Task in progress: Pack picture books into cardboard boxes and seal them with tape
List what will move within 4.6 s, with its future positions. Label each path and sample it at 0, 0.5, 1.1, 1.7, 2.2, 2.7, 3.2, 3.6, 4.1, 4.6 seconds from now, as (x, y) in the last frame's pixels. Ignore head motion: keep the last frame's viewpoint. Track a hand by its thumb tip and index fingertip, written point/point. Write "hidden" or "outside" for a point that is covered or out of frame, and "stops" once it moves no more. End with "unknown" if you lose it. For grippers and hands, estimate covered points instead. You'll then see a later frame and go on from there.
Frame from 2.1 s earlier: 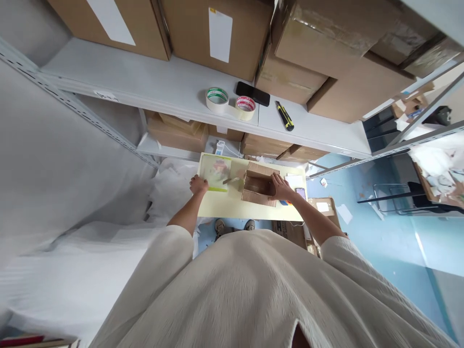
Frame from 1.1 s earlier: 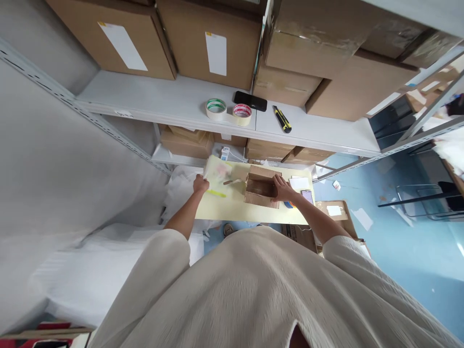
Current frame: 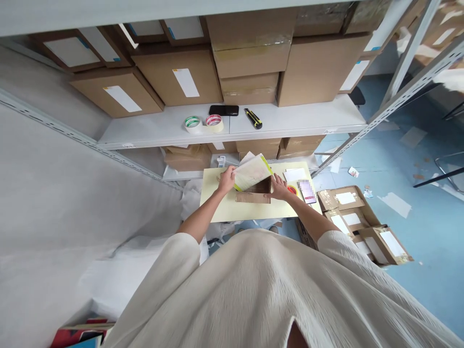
picture book in clear sleeve with green edges: (252, 172) (253, 174) (254, 176) (254, 177) (260, 179) (257, 180) (255, 179) (255, 180) stops
small brown cardboard box with white label: (254, 191) (254, 191) (253, 189) (252, 183) (251, 182) (251, 183) stops
left hand: (234, 173)/(237, 171) (236, 176)/(241, 174) (237, 180)/(244, 175) (242, 183)/(243, 180) (243, 188)/(248, 185) (246, 186)/(249, 179) (243, 187)/(246, 180) (246, 187)/(248, 182) (249, 186)/(248, 183) unknown
right hand: (263, 196)/(269, 174) (264, 195)/(271, 172) (264, 191)/(268, 173) (268, 185)/(268, 172) (267, 184)/(265, 172) (268, 185)/(266, 176) (264, 187)/(262, 175) (261, 188)/(263, 174) (261, 182)/(263, 175) (259, 179)/(263, 176)

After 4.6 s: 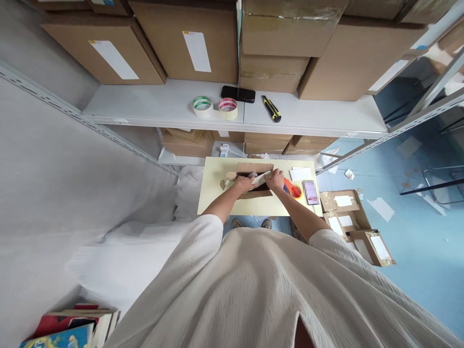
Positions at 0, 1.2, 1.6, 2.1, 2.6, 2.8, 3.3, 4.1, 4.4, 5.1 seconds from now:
blue and orange tape dispenser: (292, 189) (292, 189) (292, 189) (292, 189) (292, 189) (292, 189) (289, 188) (287, 174) (267, 169) (266, 172)
right hand: (266, 176)/(270, 173) (263, 177)/(264, 173) (265, 175)/(265, 163) (266, 179)/(264, 176) (265, 181)/(262, 178) (264, 181)/(261, 179) (285, 189)/(287, 187) (289, 176)/(292, 177) (267, 180)/(273, 171) (270, 183)/(272, 173)

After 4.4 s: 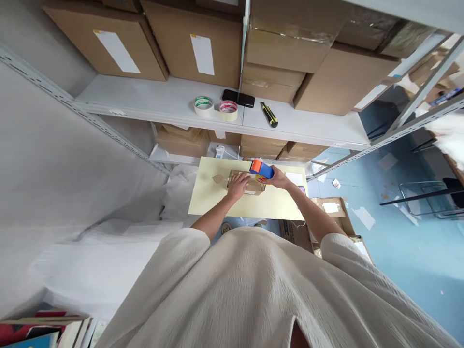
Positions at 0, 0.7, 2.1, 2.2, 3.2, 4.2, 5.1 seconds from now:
blue and orange tape dispenser: (262, 171) (260, 175) (253, 176) (253, 176) (248, 175) stops
left hand: (246, 184)/(251, 178) (240, 181)/(246, 175) (233, 177)/(229, 179) (232, 177)/(229, 180) (229, 176)/(227, 177) (229, 172)/(225, 174) (225, 165)/(228, 167)
right hand: (261, 182)/(268, 173) (264, 185)/(266, 176) (260, 183)/(261, 174) (259, 183)/(261, 173) (253, 184)/(259, 173) (249, 177)/(251, 165) (254, 181)/(257, 175)

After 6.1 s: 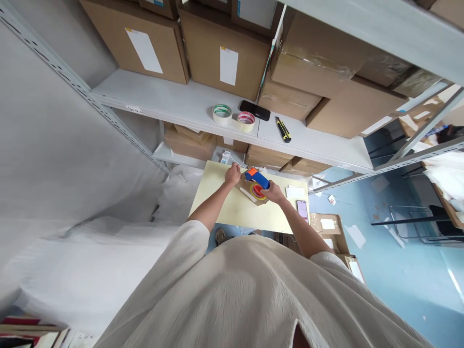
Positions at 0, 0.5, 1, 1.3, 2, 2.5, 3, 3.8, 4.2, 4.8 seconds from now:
left hand: (239, 166)/(239, 167) (240, 165)/(240, 166) (241, 166)/(241, 166) (242, 165)/(242, 165) (242, 168)/(243, 170) (246, 173)/(243, 174) (248, 172)/(246, 174) (245, 186)/(252, 172) (244, 194)/(248, 181) (247, 194)/(248, 183)
right hand: (260, 190)/(265, 187) (262, 188)/(268, 185) (265, 182)/(271, 183) (264, 186)/(270, 182) (256, 184)/(266, 180) (255, 182)/(266, 179) (255, 182)/(266, 179) (255, 184)/(265, 180) (258, 194)/(265, 186) (256, 192)/(260, 184)

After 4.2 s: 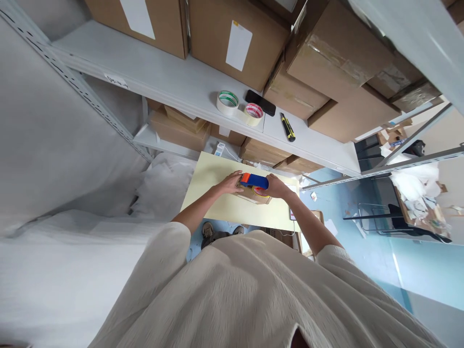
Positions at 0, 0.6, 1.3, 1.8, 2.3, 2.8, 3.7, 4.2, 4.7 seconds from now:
blue and orange tape dispenser: (255, 183) (251, 183) (257, 187) (280, 191) (312, 200) (288, 200) (279, 198) stops
left hand: (242, 191)/(246, 177) (246, 191)/(247, 180) (244, 191)/(247, 182) (242, 190)/(245, 181) (239, 189)/(241, 181) (237, 188)/(239, 178) (254, 202)/(263, 182) (255, 202)/(264, 184) (260, 202)/(266, 184)
right hand: (257, 192)/(264, 184) (256, 190)/(260, 182) (264, 197)/(266, 187) (284, 201)/(287, 192) (316, 208)/(315, 200) (294, 206)/(291, 199) (282, 204)/(280, 197) (279, 204)/(280, 198) (277, 205)/(276, 199)

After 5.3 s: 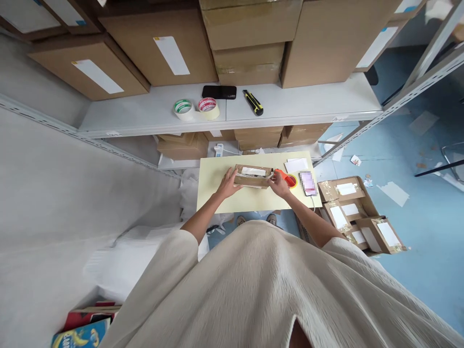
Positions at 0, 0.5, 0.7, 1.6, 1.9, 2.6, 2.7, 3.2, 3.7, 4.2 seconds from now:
small brown cardboard box with white label: (252, 176) (253, 178) (250, 184) (240, 185) (242, 184) stops
blue and orange tape dispenser: (286, 179) (286, 179) (286, 179) (286, 179) (285, 176) (281, 171) (279, 172) (262, 178) (274, 181) (286, 174)
left hand: (242, 185)/(238, 168) (243, 178)/(232, 166) (241, 174)/(231, 167) (248, 194)/(245, 172) (251, 193)/(245, 172) (251, 184)/(249, 169) (250, 176)/(251, 167) (253, 168)/(248, 168) (243, 167)/(236, 159) (245, 165)/(241, 156)
right hand: (268, 179)/(272, 170) (265, 186)/(267, 168) (263, 181)/(269, 166) (254, 176)/(254, 172) (276, 178)/(279, 175) (283, 169)/(283, 175) (279, 172)/(281, 175) (264, 187)/(270, 178) (275, 191)/(281, 184) (289, 183)/(290, 177)

